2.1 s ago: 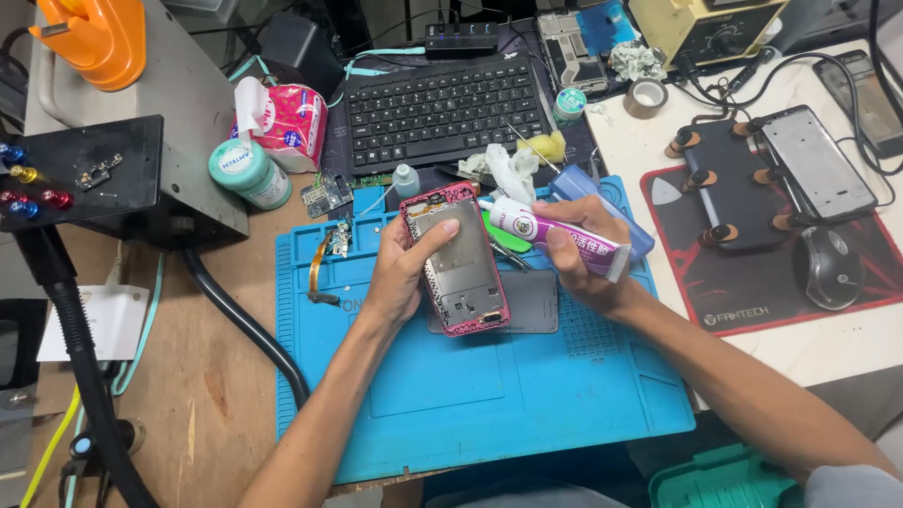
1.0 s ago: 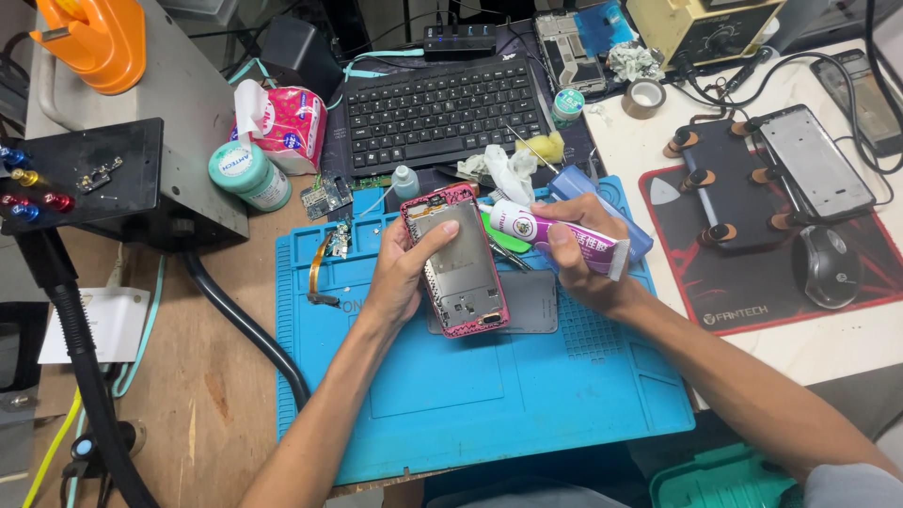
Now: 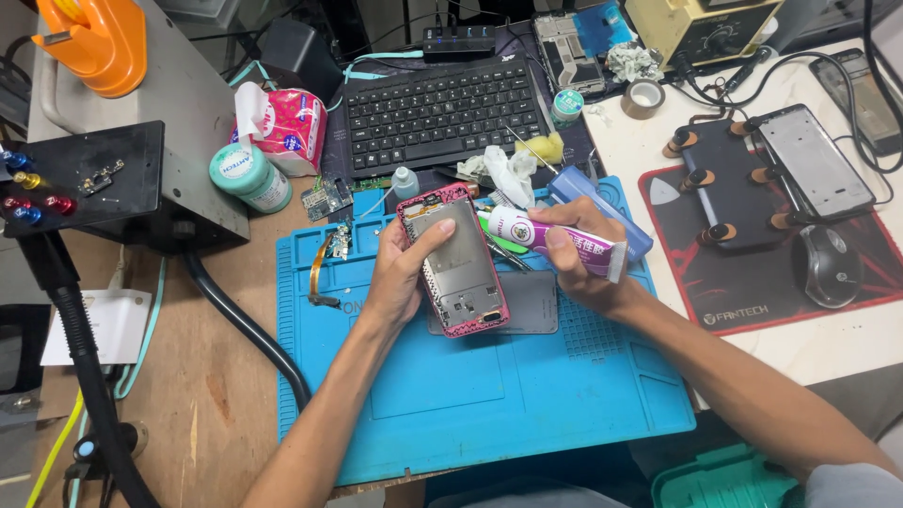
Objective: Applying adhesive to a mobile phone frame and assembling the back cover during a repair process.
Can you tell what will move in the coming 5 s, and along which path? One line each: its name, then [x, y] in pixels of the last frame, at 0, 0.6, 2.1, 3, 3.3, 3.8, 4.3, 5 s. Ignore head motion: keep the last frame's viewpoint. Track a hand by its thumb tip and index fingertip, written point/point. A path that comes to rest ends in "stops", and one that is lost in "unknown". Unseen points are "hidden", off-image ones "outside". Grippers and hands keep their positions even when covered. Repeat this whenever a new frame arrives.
pink phone frame: [453, 260] [450, 258] [452, 249] [450, 241] [448, 239] [445, 236] [442, 233] [438, 230]
left hand: [454, 224]/[447, 209] [451, 224]/[446, 210] [445, 218]/[441, 205] [436, 213]/[432, 199] [435, 213]/[431, 199] [428, 209]/[424, 197] [422, 209]/[415, 193] [416, 204]/[410, 190]
right hand: [532, 243]/[536, 234] [550, 235]/[542, 226] [543, 240]/[539, 235] [539, 240]/[537, 235] [533, 246]/[536, 240] [540, 237]/[537, 234] [544, 236]/[536, 235] [528, 250]/[534, 240]

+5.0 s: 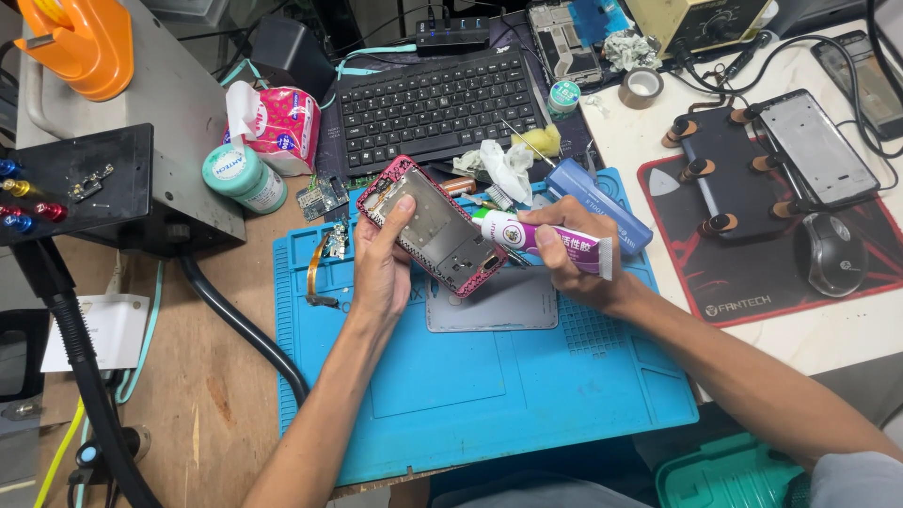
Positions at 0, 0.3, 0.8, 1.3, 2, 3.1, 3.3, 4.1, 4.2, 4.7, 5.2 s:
pink phone frame: [433, 227] [430, 226] [426, 224] [423, 222] [418, 221] [410, 218] [408, 217] [406, 216] stops
left hand: [409, 201]/[404, 187] [406, 200]/[399, 187] [400, 198]/[395, 185] [396, 199]/[391, 186] [391, 195]/[385, 186] [380, 195]/[372, 184] [377, 192]/[371, 180] [373, 190]/[367, 178] [373, 190]/[366, 178] stops

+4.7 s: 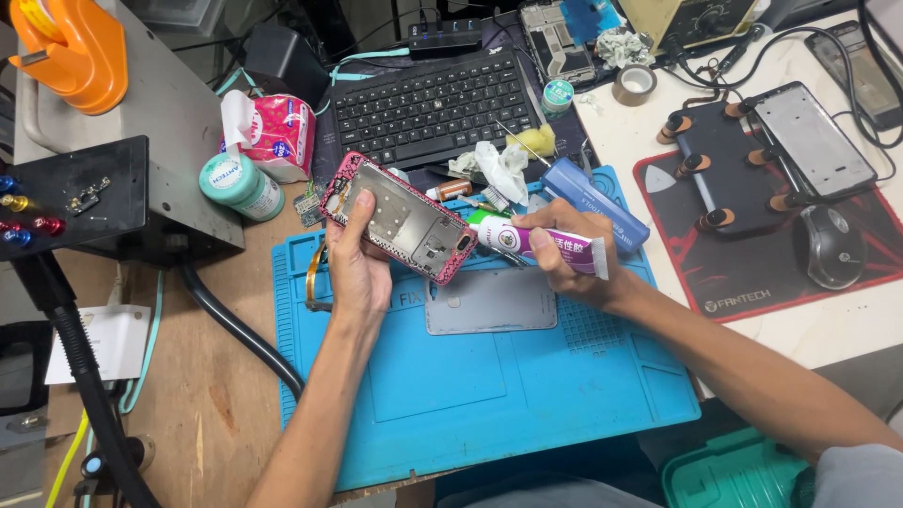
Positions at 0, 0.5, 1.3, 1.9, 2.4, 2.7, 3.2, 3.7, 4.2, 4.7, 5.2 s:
pink phone frame: [398, 219] [395, 218] [391, 216] [401, 220] [458, 250] [466, 255] [467, 256] [466, 256] [463, 254] [460, 251] [456, 246]
left hand: [366, 194]/[358, 181] [361, 193]/[354, 180] [357, 194]/[350, 182] [370, 194]/[365, 187] [451, 219]/[444, 209] [465, 220]/[458, 213] [465, 222]/[459, 213] [465, 221]/[459, 215] [460, 221]/[454, 213] [453, 220]/[448, 212] [447, 218]/[443, 208]
right hand: [527, 238]/[529, 237] [526, 240]/[528, 237] [524, 244]/[527, 241] [531, 250]/[529, 241] [538, 230]/[530, 219] [539, 226]/[528, 214] [539, 223]/[527, 213] [533, 224]/[522, 217] [535, 226]/[523, 220] stops

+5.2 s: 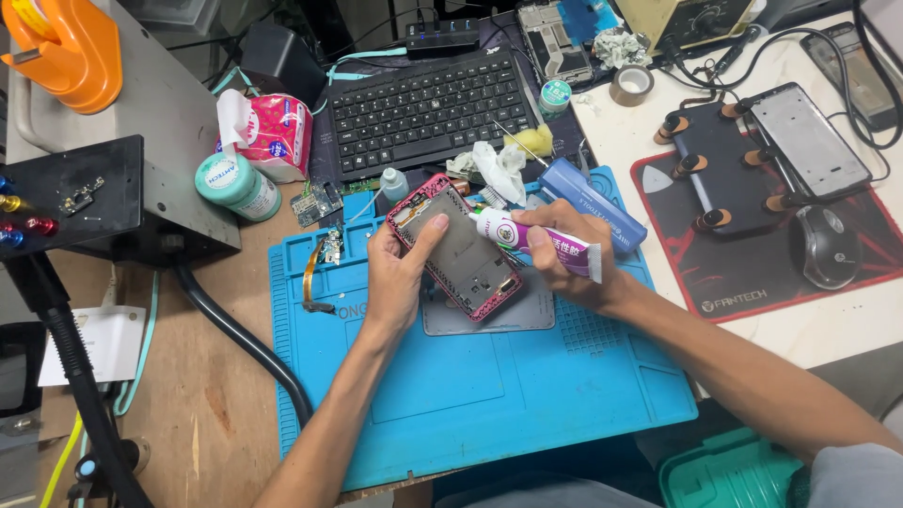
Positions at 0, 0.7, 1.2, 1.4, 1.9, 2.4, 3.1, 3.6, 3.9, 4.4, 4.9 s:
pink phone frame: [454, 247] [449, 242] [447, 242] [446, 240] [445, 238] [446, 240] [438, 236] [434, 233] [431, 231] [427, 229] [422, 228]
left hand: [446, 219]/[441, 209] [437, 214]/[434, 207] [436, 217]/[428, 207] [440, 220]/[426, 203] [435, 218]/[422, 202] [437, 220]/[424, 201] [429, 217]/[415, 200] [423, 214]/[409, 198] [419, 212]/[406, 196] [412, 208]/[399, 196] [408, 207]/[393, 198]

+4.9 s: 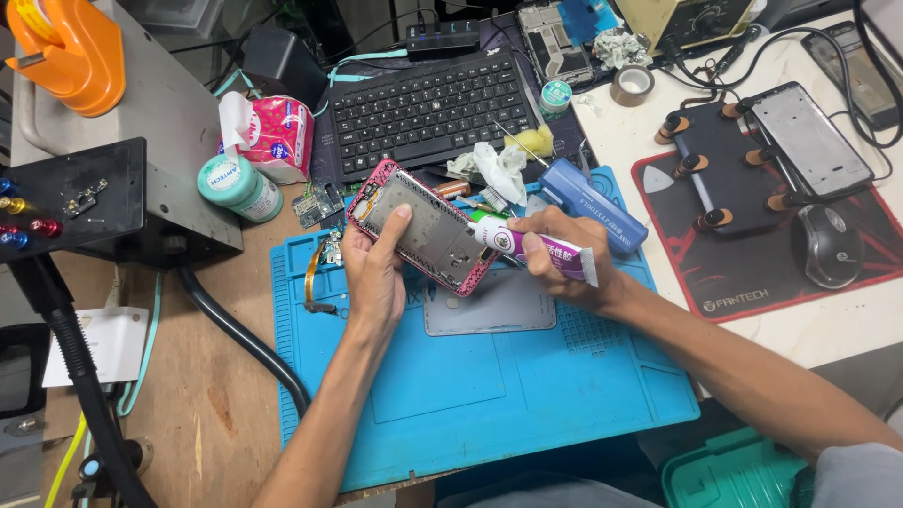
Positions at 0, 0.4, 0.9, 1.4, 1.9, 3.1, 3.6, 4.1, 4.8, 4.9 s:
pink phone frame: [422, 229] [419, 227] [411, 224] [409, 223] [402, 220] [377, 251] [376, 262] [369, 256] stops
purple and white glue tube: [535, 248] [536, 248] [542, 246] [538, 245] [542, 240] [471, 272] [465, 284] [491, 242] [547, 186] [548, 185]
gray phone back cover: [490, 302] [490, 302] [490, 302] [490, 302] [490, 302] [485, 331] [485, 339] [488, 321] [488, 267] [486, 264]
left hand: [408, 208]/[393, 199] [404, 206]/[387, 195] [394, 203]/[379, 193] [391, 202]/[377, 191] [381, 197]/[365, 187] [365, 217]/[343, 207] [347, 228]/[296, 197] [344, 220]/[301, 191] [491, 263]/[480, 214] [497, 267]/[479, 214]
right hand: [527, 236]/[518, 230] [526, 236]/[520, 231] [529, 238]/[528, 234] [528, 238]/[524, 236] [533, 225]/[526, 225] [455, 317]/[436, 275] [454, 329]/[436, 287] [465, 286]/[461, 234] [492, 218]/[527, 162] [493, 217]/[527, 162]

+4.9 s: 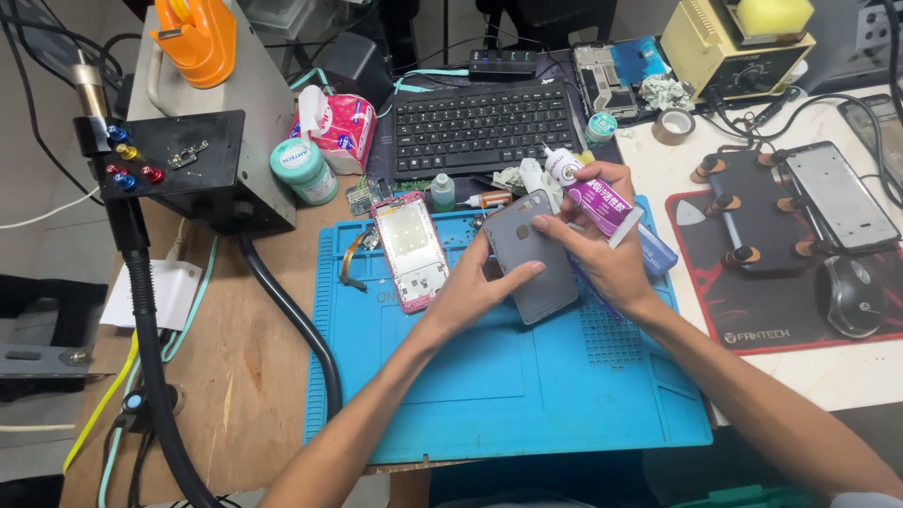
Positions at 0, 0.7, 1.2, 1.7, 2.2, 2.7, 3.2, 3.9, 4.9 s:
purple and white glue tube: [594, 198] [604, 207] [589, 236] [587, 239] [587, 237] [589, 237] [590, 236] [595, 233] [597, 232]
gray phone back cover: [532, 258] [495, 259] [499, 273] [501, 277] [502, 275] [500, 274] [498, 271] [494, 268] [491, 261]
left hand: [539, 265]/[526, 218] [523, 251]/[525, 241] [527, 278]/[531, 241] [515, 267]/[528, 241] [525, 280]/[533, 238] [525, 278]/[534, 242] [529, 276]/[535, 237] [523, 268]/[532, 238] [509, 252]/[529, 212]
right hand: [539, 221]/[578, 175] [594, 206]/[593, 178] [582, 229]/[577, 213] [581, 232]/[574, 221] [582, 229]/[573, 216] [585, 230]/[578, 218] [584, 229]/[579, 217] stops

